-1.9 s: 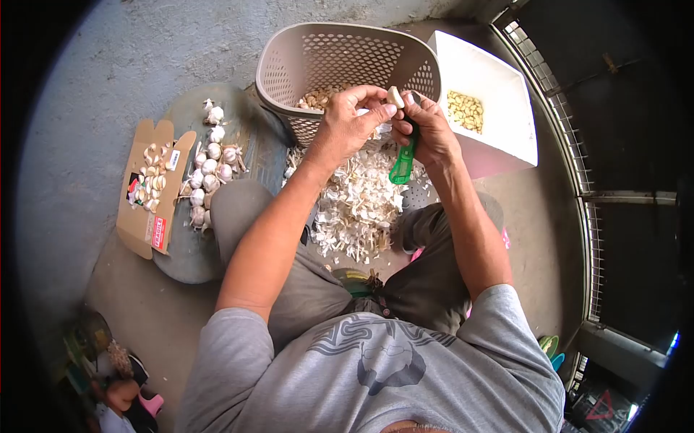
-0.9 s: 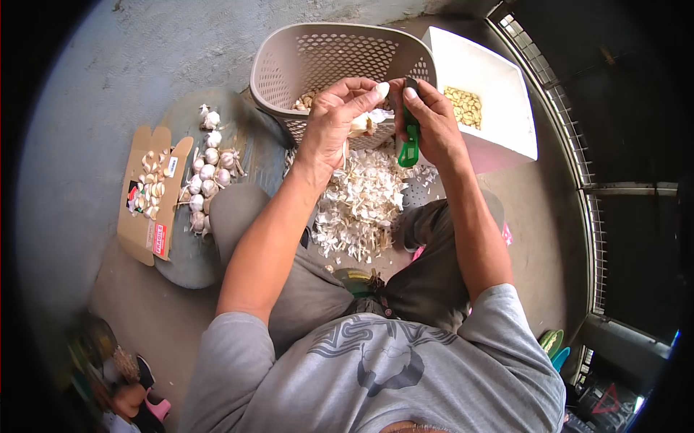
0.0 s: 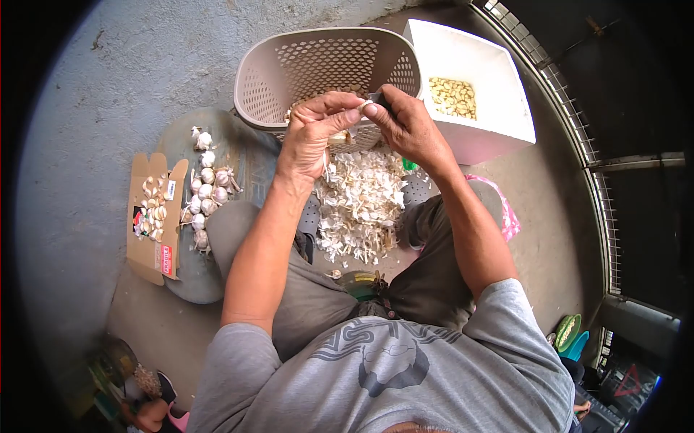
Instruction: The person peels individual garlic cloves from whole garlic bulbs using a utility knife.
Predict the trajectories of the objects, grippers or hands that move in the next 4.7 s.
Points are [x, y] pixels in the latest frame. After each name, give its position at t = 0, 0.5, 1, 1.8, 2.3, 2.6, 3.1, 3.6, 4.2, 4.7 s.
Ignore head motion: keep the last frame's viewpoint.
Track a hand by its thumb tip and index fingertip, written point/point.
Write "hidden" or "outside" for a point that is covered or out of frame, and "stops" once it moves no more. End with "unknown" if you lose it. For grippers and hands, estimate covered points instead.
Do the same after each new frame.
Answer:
green utility knife: [403, 149] [403, 150] [393, 135] [385, 128] [391, 122] [387, 126] [395, 114] [383, 141] [374, 155] [373, 156]
garlic clove: [367, 105] [366, 105] [356, 104] [357, 111] [364, 99] [358, 109] [362, 81] hidden hidden hidden
left hand: [354, 115]/[356, 101] [354, 112]/[356, 101] [342, 100]/[354, 106] [350, 107]/[354, 112] [355, 111]/[356, 117] [353, 118]/[353, 124] [332, 102]/[341, 109] [327, 93]/[339, 101] [320, 97]/[332, 105] [326, 103]/[336, 110]
right hand: [361, 109]/[385, 115] [361, 110]/[382, 116] [358, 108]/[363, 103] [351, 120]/[362, 110] [366, 93]/[371, 90] [361, 100]/[366, 97] [364, 79]/[373, 74] [344, 112]/[354, 120] [333, 115]/[351, 124] [333, 119]/[348, 124]

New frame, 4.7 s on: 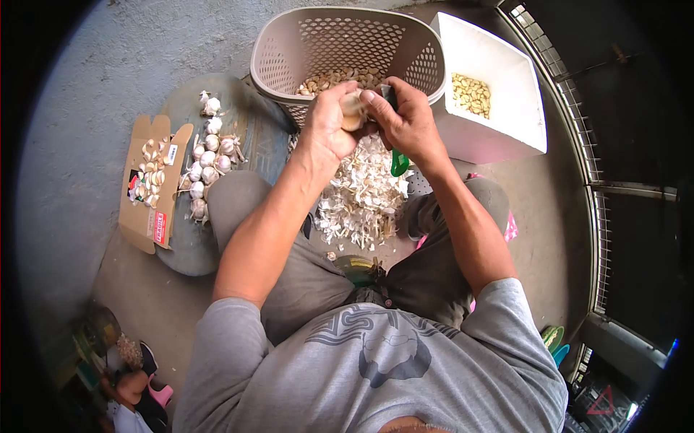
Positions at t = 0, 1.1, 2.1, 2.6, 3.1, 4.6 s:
green utility knife: [397, 141] [393, 105] [412, 121] [408, 116] [413, 133] [413, 145]
partial garlic bulb: [352, 109] [366, 101] [354, 93] [360, 85] [367, 84] [370, 91]
left hand: [354, 80]/[364, 89] [361, 70]/[375, 95] [344, 68]/[358, 73] [348, 70]/[362, 73] [354, 66]/[376, 80] [357, 60]/[369, 75]
right hand: [362, 97]/[375, 104] [362, 108]/[390, 101] [406, 56]/[397, 69] [365, 93]/[376, 72] [371, 89]/[382, 85] [369, 83]/[380, 80]

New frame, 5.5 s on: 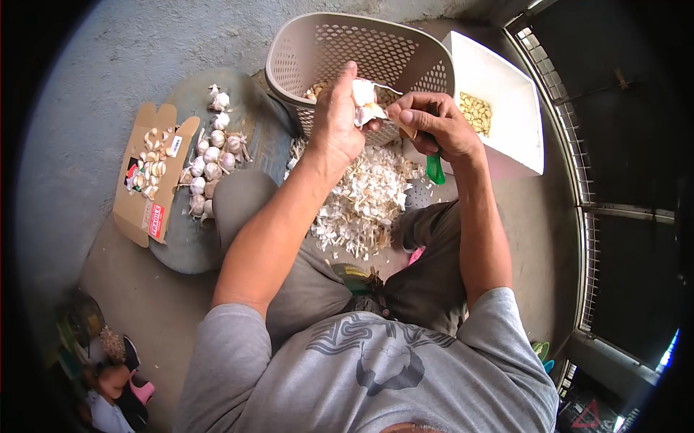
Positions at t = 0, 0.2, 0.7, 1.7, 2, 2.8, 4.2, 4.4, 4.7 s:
green utility knife: [434, 158] [437, 148] [434, 156] [427, 150] [403, 158] [451, 136] hidden [409, 132] [430, 172]
partial garlic bulb: [367, 102] [379, 106] [384, 128] [387, 131] [389, 130] [392, 129] [379, 102] [357, 97] [374, 94]
garlic clove: [406, 124] [420, 103] [417, 109] [408, 100] [399, 94] [455, 88] hidden hidden hidden
left hand: [349, 62]/[363, 80] [386, 74]/[389, 96] [399, 103]/[400, 114] [396, 93]/[391, 102] [392, 93]/[391, 105] [396, 105]/[392, 115] [372, 68]/[379, 82] [340, 61]/[357, 79] [361, 61]/[373, 70]
right hand: [402, 112]/[399, 121] [422, 91]/[417, 99] [424, 92]/[419, 103] [420, 87]/[414, 98] [403, 89]/[393, 98] [467, 83]/[457, 88] [384, 118]/[388, 117] [384, 133]/[388, 127] [375, 127]/[381, 126]

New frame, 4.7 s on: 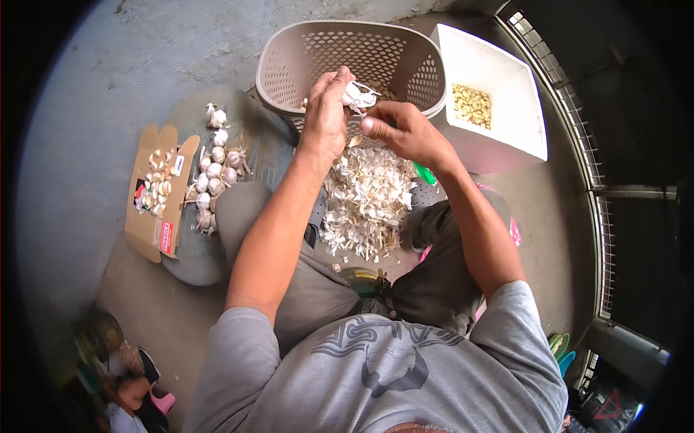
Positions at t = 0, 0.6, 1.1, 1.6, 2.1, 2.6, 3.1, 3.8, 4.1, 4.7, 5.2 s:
green utility knife: [421, 169] [427, 142] [438, 147] [436, 163] [422, 157] hidden hidden hidden hidden [410, 154] [395, 143]
partial garlic bulb: [356, 97] [379, 85] [390, 90] [376, 76] [364, 80] [354, 69] [383, 88] hidden hidden hidden [348, 89]
left hand: [338, 67]/[353, 74] [373, 51]/[379, 67] [393, 65]/[388, 77] [377, 50]/[376, 63] [365, 57]/[362, 61] [347, 41]/[355, 58] [373, 61]/[385, 83] [353, 75]/[365, 85] [357, 83]/[365, 87] [345, 72]/[362, 83] [332, 66]/[352, 75]
right hand: [359, 130]/[368, 129] [382, 94]/[386, 102] [396, 82]/[395, 103] [382, 104]/[381, 106] [372, 102]/[377, 106] [369, 136]/[371, 130] [379, 90]/[389, 84] [365, 88]/[376, 93] [362, 93]/[373, 97] [356, 82]/[367, 94] [358, 86]/[361, 76]

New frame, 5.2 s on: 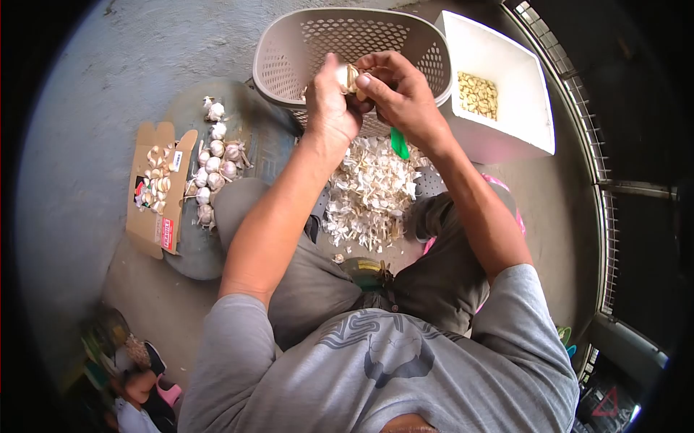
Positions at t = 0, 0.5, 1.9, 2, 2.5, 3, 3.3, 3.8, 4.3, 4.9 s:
green utility knife: [398, 137] [385, 134] hidden hidden [438, 115] [462, 93] [425, 133] [413, 134] [404, 136] [407, 128]
partial garlic bulb: [348, 80] [333, 74] hidden hidden hidden hidden [359, 78] [367, 80] [357, 84] [362, 88]
garlic clove: [361, 91] [346, 97] [385, 80] [383, 81] [411, 59] [480, 44] hidden hidden hidden hidden
left hand: [331, 56]/[352, 65] [297, 58]/[329, 60] [380, 72]/[377, 79] [378, 74]/[377, 80] [384, 92]/[369, 100] [406, 117]/[384, 126] [346, 35]/[360, 68] [356, 38]/[362, 60] [333, 42]/[351, 65] [364, 57]/[367, 66]
right hand: [358, 77]/[361, 67] [350, 98]/[356, 85] [390, 82]/[392, 53] [389, 85]/[392, 55] [418, 61]/[416, 54] [490, 50]/[483, 50] [386, 67]/[379, 65] [361, 79]/[371, 74] [374, 69]/[377, 84] [374, 71]/[378, 71]

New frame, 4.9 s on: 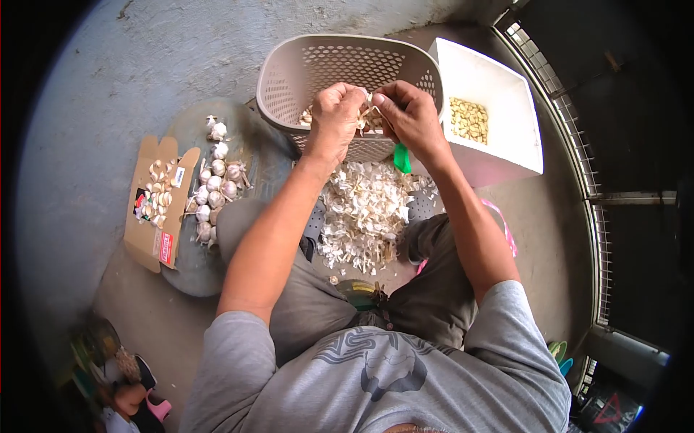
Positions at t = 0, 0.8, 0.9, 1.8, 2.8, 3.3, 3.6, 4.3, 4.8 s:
green utility knife: [401, 154] [417, 140] [424, 139] hidden [405, 162] [412, 158] [416, 155] [404, 174] [407, 164]
partial garlic bulb: [361, 116] [377, 130] [373, 126] [347, 114] [363, 124] [371, 104] [387, 106] [362, 116] [364, 115]
garlic clove: [367, 97] [388, 92] hidden hidden hidden hidden hidden hidden hidden
left hand: [363, 87]/[366, 95] [393, 124]/[390, 119] [386, 101]/[383, 108] [344, 67]/[357, 93] [361, 84]/[371, 106] [369, 83]/[372, 99] [378, 83]/[381, 102] [358, 88]/[365, 115] [361, 78]/[370, 105]
right hand: [372, 101]/[376, 100] [409, 80]/[407, 78] [406, 80]/[405, 78] [348, 201]/[344, 191] [368, 104]/[378, 106] [378, 101]/[386, 97] [383, 104]/[390, 108] [359, 120]/[364, 129] [371, 115]/[370, 122]

